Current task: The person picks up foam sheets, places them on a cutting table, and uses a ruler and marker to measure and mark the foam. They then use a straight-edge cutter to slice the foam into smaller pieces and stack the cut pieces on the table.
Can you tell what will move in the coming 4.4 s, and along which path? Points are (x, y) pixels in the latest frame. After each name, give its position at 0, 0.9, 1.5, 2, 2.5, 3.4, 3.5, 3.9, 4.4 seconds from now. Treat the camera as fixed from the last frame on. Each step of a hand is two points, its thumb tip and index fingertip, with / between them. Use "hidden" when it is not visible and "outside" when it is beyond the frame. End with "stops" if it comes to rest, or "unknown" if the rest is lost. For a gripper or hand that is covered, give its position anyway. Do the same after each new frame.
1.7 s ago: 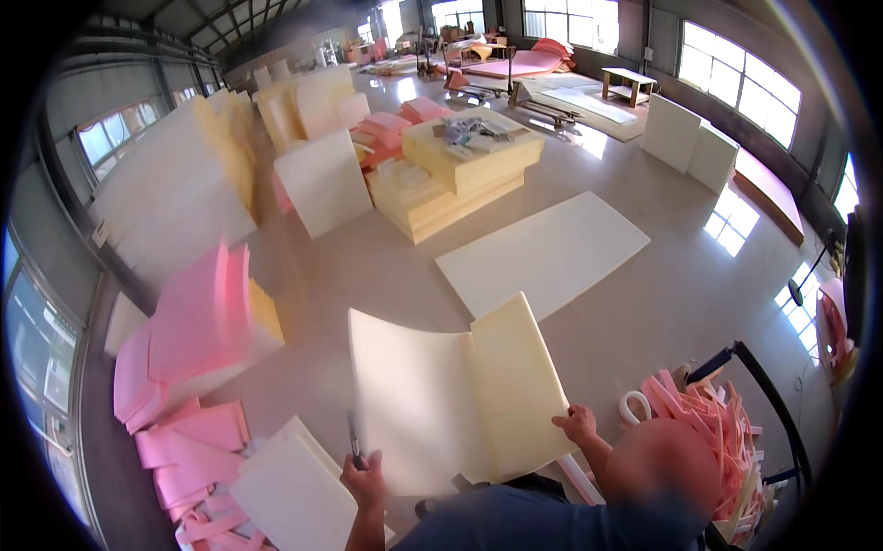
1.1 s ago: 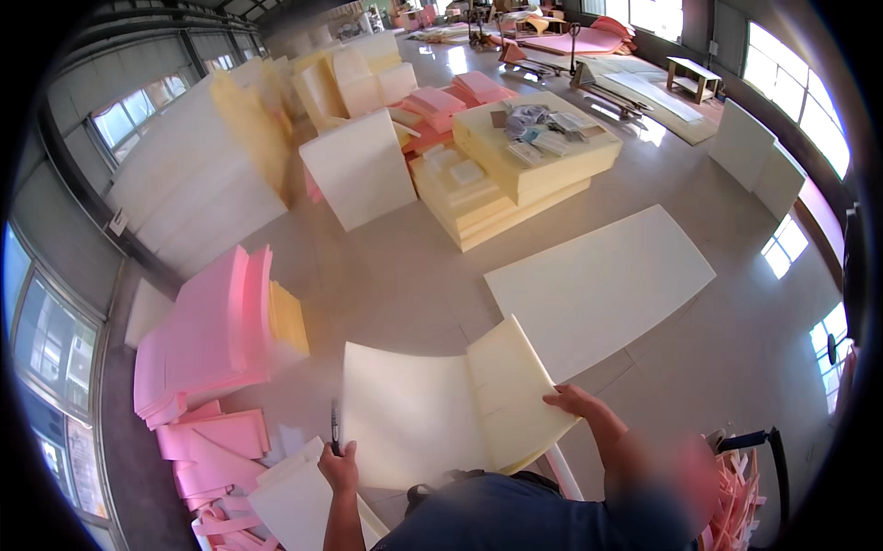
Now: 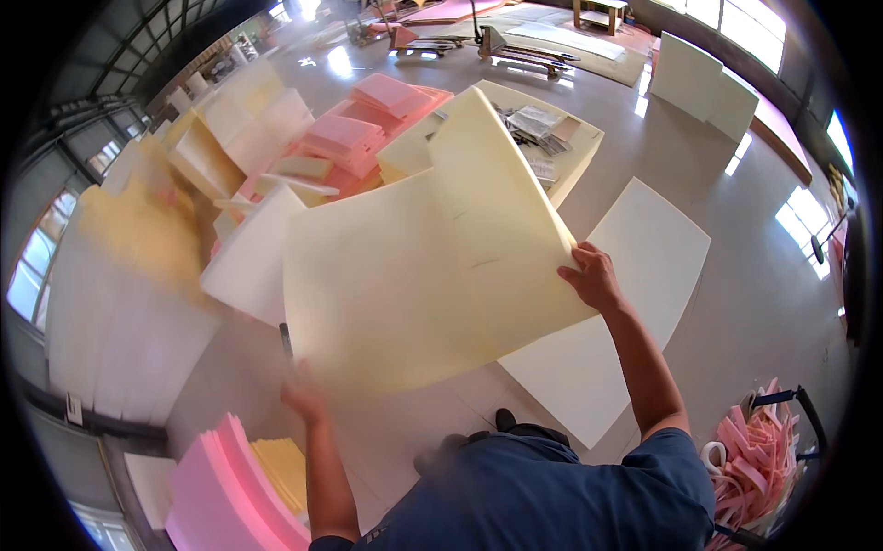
wide cream foam sheet: (393, 282) (401, 118) (454, 129) (453, 126) (453, 126) hidden hidden hidden hidden
narrow cream foam sheet with pen marks: (508, 214) (460, 67) (492, 89) (493, 81) (493, 81) hidden hidden hidden hidden
black marker pen: (287, 344) (337, 161) (433, 159) (435, 166) (494, 192) (534, 357) (538, 375) (568, 452) (650, 480)
left hand: (301, 360)/(300, 381) (346, 164)/(342, 178) (443, 163)/(439, 172) (441, 166)/(437, 176) (496, 193)/(488, 200) (522, 352)/(521, 348) (539, 380)/(531, 373) (563, 453)/(565, 444) (642, 484)/(641, 475)
right hand: (565, 272)/(573, 267) (517, 94)/(520, 89) (522, 90)/(522, 82) (514, 110)/(517, 104) (501, 180)/(503, 188) (527, 407)/(532, 410) (515, 455)/(519, 458) outside outside

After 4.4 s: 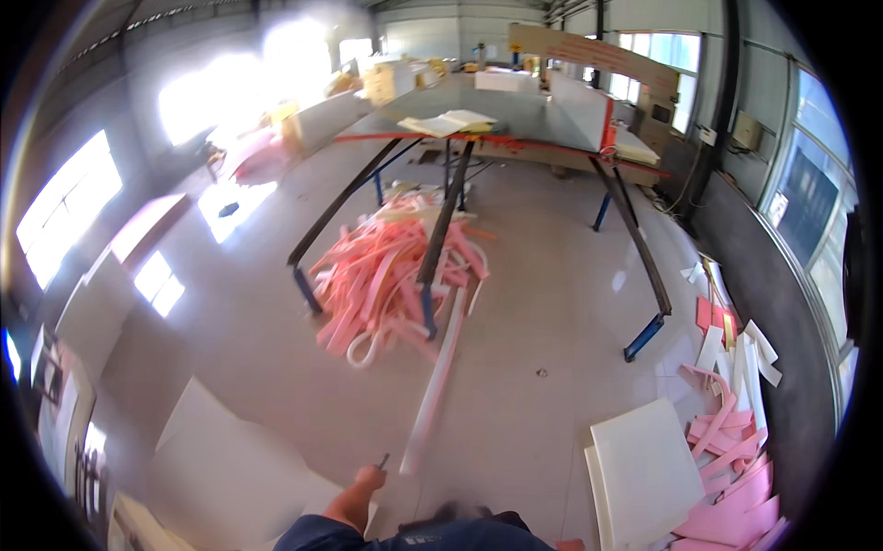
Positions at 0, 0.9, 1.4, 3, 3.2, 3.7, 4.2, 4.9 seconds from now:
black marker pen: (382, 463) (446, 330) (499, 235) (469, 132) (462, 128) (456, 102) (436, 74) (445, 123)
small cream foam sheet: (441, 125) (441, 125) (441, 125) (441, 125) (462, 138) (461, 125) (427, 86) (454, 120)
large rectangular cream foam sheet: (428, 127) (428, 127) (428, 127) (428, 127) (428, 127) (428, 127) (452, 125) (544, 133)
left hand: (385, 474)/(379, 475) (453, 338)/(448, 341) (503, 237)/(500, 241) (476, 132)/(471, 136) (468, 127)/(462, 131) (461, 105)/(459, 105) (439, 76)/(433, 75) (453, 123)/(449, 126)
right hand: (549, 534)/(549, 538) (588, 334)/(589, 337) (589, 311)/(591, 316) (540, 157)/(540, 159) (520, 144)/(519, 146) (479, 132)/(480, 134) (467, 98)/(467, 102) (557, 132)/(557, 134)

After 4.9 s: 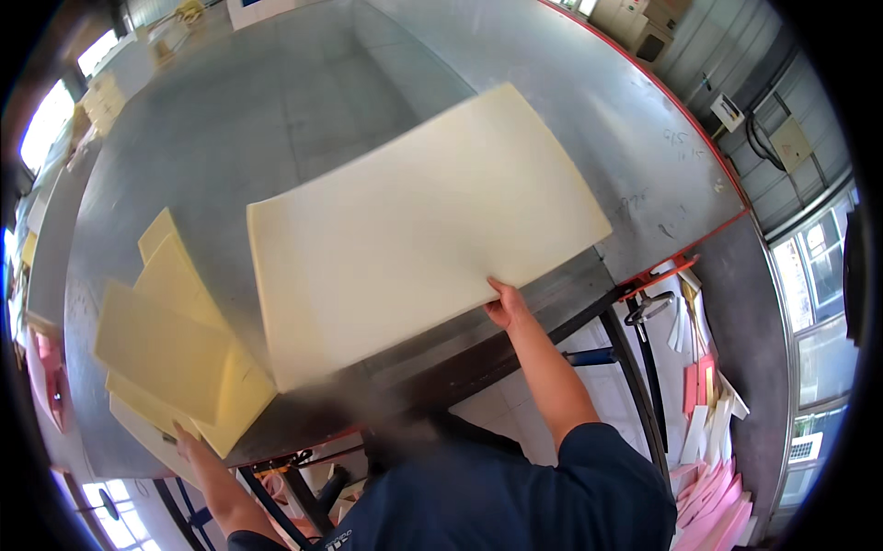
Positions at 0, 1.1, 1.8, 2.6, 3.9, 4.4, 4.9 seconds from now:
black marker pen: (170, 439) (335, 360) (321, 355) (334, 348) hidden (310, 229) (308, 233)
large rectangular cream foam sheet: (421, 234) (461, 267) (450, 259) (457, 258) (449, 257) (440, 253) (437, 256)
grey metal sliding cutting table: (304, 138) (304, 138) (304, 138) (304, 138) (304, 138) (298, 165) (296, 165)
left hand: (176, 411)/(176, 411) (350, 366)/(341, 364) (341, 361)/(333, 360) (346, 356)/(341, 360) (301, 294)/(294, 297) (311, 232)/(306, 213) (307, 235)/(305, 219)
right hand: (493, 279)/(489, 275) (520, 308)/(523, 311) (515, 299)/(519, 305) (504, 311)/(521, 296) (390, 372)/(389, 347) (403, 375)/(403, 356) (400, 375)/(400, 358)

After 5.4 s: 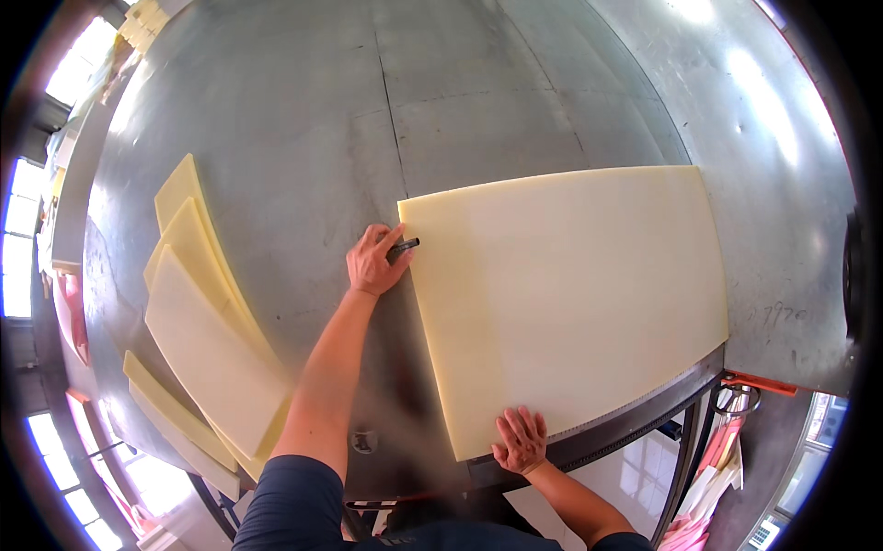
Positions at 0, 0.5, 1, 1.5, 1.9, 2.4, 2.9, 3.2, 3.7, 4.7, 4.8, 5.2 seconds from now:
black marker pen: (403, 248) (407, 265) (403, 276) (395, 274) (382, 277) (312, 326) (440, 523) (448, 503) (447, 494) (459, 506) (461, 510) (457, 502)
large rectangular cream foam sheet: (568, 296) (564, 309) (562, 323) (567, 335) (564, 335) (563, 368) (574, 392) (580, 389) (584, 388) (587, 377) (586, 370) (576, 359)
grey metal sliding cutting table: (400, 158) (385, 214) (412, 272) (445, 316) (472, 321) (524, 517) (421, 479) (428, 471) (495, 526) outside outside (358, 502)
left hand: (406, 248)/(403, 229) (387, 252)/(400, 233) (381, 261)/(397, 242) (374, 262)/(390, 243) (366, 265)/(378, 250) (311, 325)/(313, 314) (426, 516)/(419, 507) (433, 498)/(425, 486) (433, 491)/(425, 487) (442, 503)/(432, 497) (442, 506)/(434, 500) (449, 512)/(441, 503)
right hand: (497, 443)/(501, 420) (502, 441)/(505, 419) (500, 449)/(505, 426) (499, 451)/(502, 429) (496, 453)/(498, 433) (489, 455)/(494, 438) (494, 438)/(498, 422) (493, 434)/(499, 416) (489, 440)/(494, 423) (498, 446)/(502, 428) stops

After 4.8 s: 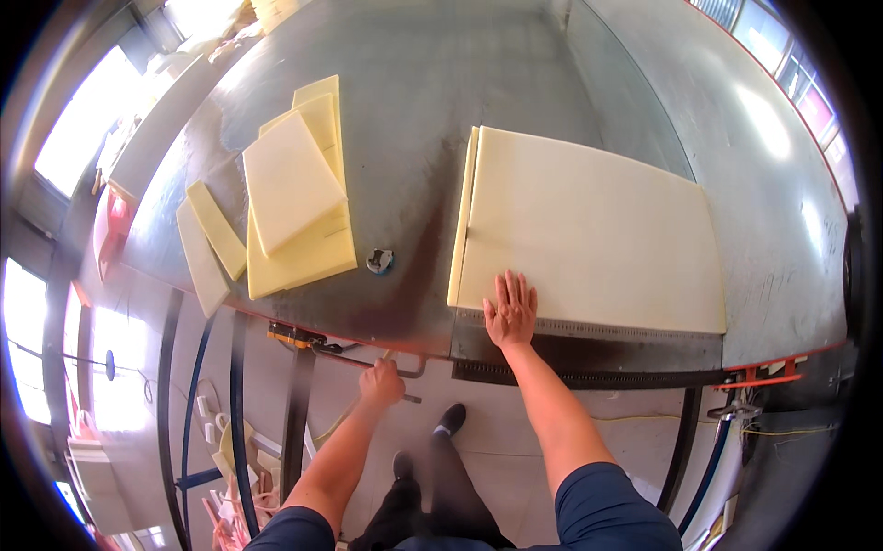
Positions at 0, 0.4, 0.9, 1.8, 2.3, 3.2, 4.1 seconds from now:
black marker pen: (410, 399) (413, 380) (467, 309) (234, 464) (239, 532) hidden hidden
large rectangular cream foam sheet: (590, 231) (584, 224) (572, 216) (524, 199) (333, 268) (223, 505) hidden
thin cream foam strip: (462, 216) (462, 216) (469, 205) (176, 360) (196, 529) (199, 544) hidden
grey metal sliding cutting table: (448, 110) (454, 104) (53, 383) stops
left hand: (395, 379)/(390, 371) (399, 386)/(395, 376) (456, 293)/(444, 297) (221, 470)/(227, 476) (238, 545)/(253, 543) outside unknown
right hand: (491, 302)/(503, 277) (496, 306)/(507, 280) (497, 308)/(509, 283) (518, 285)/(513, 259) (364, 422)/(343, 398) (278, 516)/(256, 493) unknown

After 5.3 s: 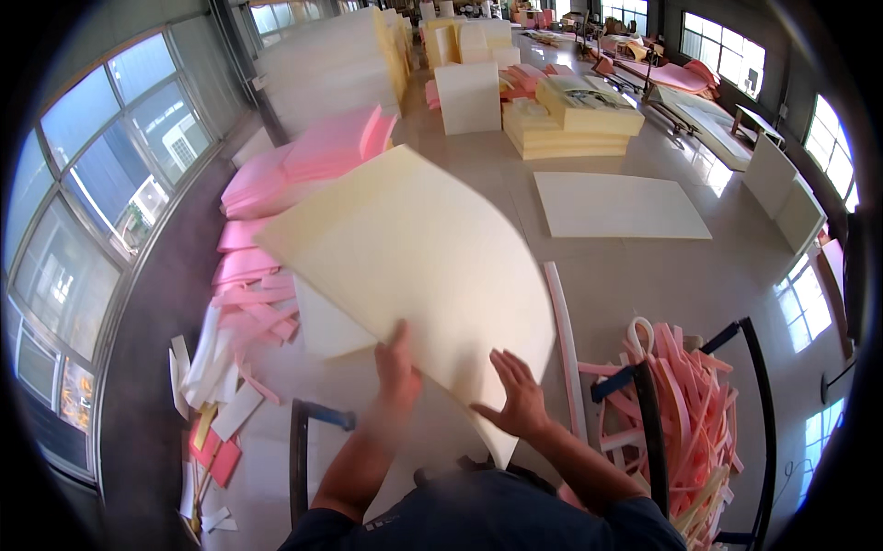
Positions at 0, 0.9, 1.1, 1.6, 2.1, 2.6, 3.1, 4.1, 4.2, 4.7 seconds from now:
wide cream foam sheet: (563, 84) (563, 84) (563, 84) (563, 84) (563, 84) (563, 84) (563, 84) (586, 41) (597, 37) (600, 53)
narrow cream foam sheet with pen marks: (579, 81) (579, 81) (579, 81) (579, 81) (579, 81) (579, 81) (579, 81) (638, 37) (634, 26) (624, 31)
large rectangular cream foam sheet: (421, 275) (400, 146) (418, 128) (419, 94) (456, 65) (483, 39) (513, 48) (540, 42) (560, 53) (577, 83)
left hand: (408, 323)/(408, 315) (395, 144)/(389, 149) (393, 121)/(386, 127) (412, 83)/(405, 88) (450, 54)/(445, 56) (477, 37)/(473, 37) (497, 36)/(494, 38) (542, 47)/(540, 43) (568, 64)/(569, 60) (582, 79)/(587, 84)
right hand: (477, 403)/(496, 354) (493, 205)/(499, 197) (499, 178)/(503, 175) (510, 135)/(513, 136) (535, 123)/(538, 126) (559, 102)/(562, 105) (589, 88)/(588, 91) (624, 36)/(625, 36) (630, 30)/(632, 30) (616, 37)/(616, 36)

